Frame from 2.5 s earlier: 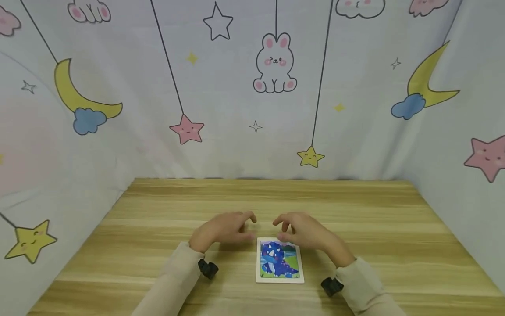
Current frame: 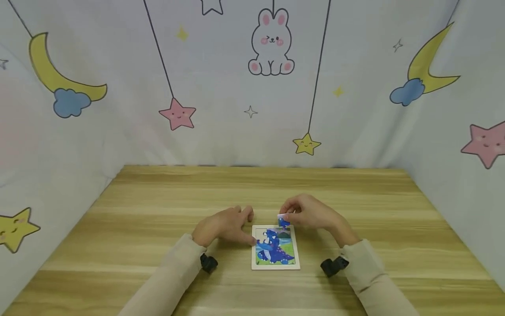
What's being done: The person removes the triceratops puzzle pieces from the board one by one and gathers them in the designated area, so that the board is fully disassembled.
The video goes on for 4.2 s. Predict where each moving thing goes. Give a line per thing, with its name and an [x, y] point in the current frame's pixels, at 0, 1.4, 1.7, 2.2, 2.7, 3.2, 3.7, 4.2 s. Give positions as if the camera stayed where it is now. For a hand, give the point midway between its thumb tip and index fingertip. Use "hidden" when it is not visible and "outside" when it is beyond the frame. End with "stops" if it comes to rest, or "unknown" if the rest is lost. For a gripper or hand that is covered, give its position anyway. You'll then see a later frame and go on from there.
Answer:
pink and blue corner puzzle piece: [284, 221] [309, 228] stops
blue dinosaur frill puzzle piece: [274, 234] [274, 234] [274, 234] [274, 234] [272, 233] [271, 235] [282, 230] [319, 220]
right hand: [277, 215] [283, 216] [267, 231] [266, 234] [265, 234] [267, 235] [278, 227] [313, 221]

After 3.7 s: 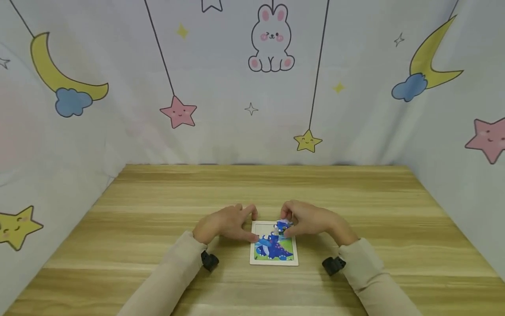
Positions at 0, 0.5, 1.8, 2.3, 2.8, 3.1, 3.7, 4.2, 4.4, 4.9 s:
blue dinosaur frill puzzle piece: [282, 226] [320, 217] hidden hidden hidden hidden hidden [328, 223] stops
mountain and sky corner puzzle piece: [284, 230] [284, 230] [284, 230] [284, 230] [284, 230] [285, 231] [285, 231] [325, 214] [341, 221] [348, 224]
right hand: [279, 225] [315, 218] [288, 226] [284, 230] [282, 231] [282, 231] [281, 224] [319, 209] [336, 216] [342, 218]

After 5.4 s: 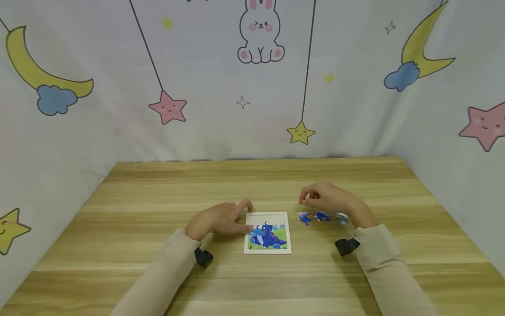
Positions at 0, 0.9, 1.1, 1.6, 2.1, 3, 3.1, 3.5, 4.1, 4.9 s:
light blue dinosaur snout puzzle piece: [256, 232] [256, 232] [256, 232] [255, 230] [257, 229] [306, 228] [308, 230] [310, 234] stops
right hand: [297, 202] [255, 232] [254, 233] [254, 224] [257, 223] [304, 222] [307, 224] [310, 229] [286, 220] [262, 226]

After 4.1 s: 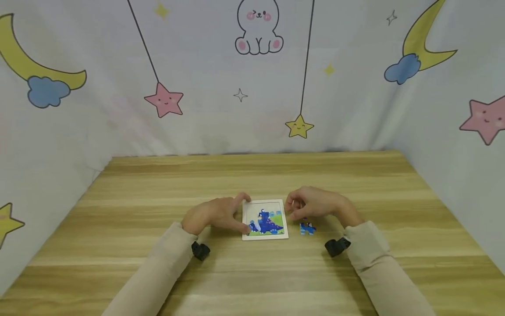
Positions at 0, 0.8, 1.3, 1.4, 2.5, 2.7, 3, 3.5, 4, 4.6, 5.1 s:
dark blue dinosaur body puzzle piece: [265, 219] [265, 219] [269, 214] [270, 214] [322, 216] [324, 219] [327, 225] [324, 227] stops
right hand: [284, 214] [261, 220] [262, 212] [263, 211] [312, 206] [315, 209] [320, 215] [314, 210] [282, 211] [269, 218] [270, 213]

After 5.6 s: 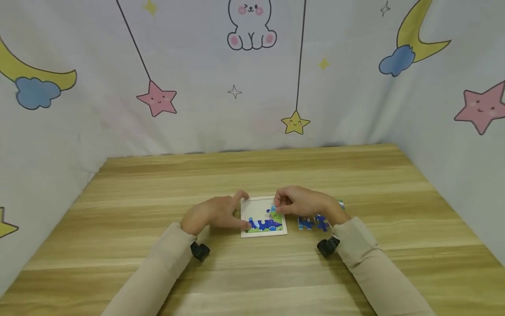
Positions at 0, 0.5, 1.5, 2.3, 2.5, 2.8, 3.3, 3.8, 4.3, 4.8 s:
green and light blue edge puzzle piece: [275, 212] [299, 200] [342, 219] [338, 222] stops
right hand: [272, 209] [297, 199] [338, 216] [312, 204] [291, 205] [264, 210] [249, 224] [249, 224] [249, 219] [257, 219]

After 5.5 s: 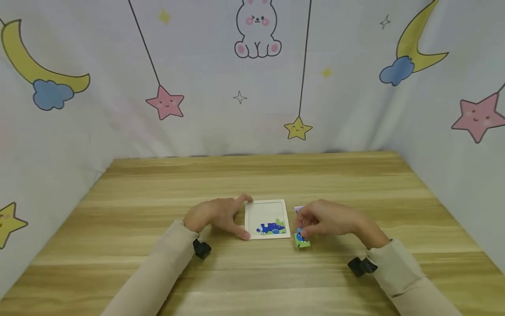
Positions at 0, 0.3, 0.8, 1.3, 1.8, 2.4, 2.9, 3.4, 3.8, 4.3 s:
dinosaur foot and grass corner puzzle piece: [302, 240] [308, 246] stops
blue dinosaur legs puzzle piece: [267, 229] [267, 229] [267, 229] [267, 229] [266, 228] [268, 229] [289, 226] [317, 230] [331, 238] [333, 246]
right hand: [296, 232] [303, 235] [301, 234] [277, 228] [263, 227] [266, 225] [282, 220] [309, 222] [326, 231] [327, 240]

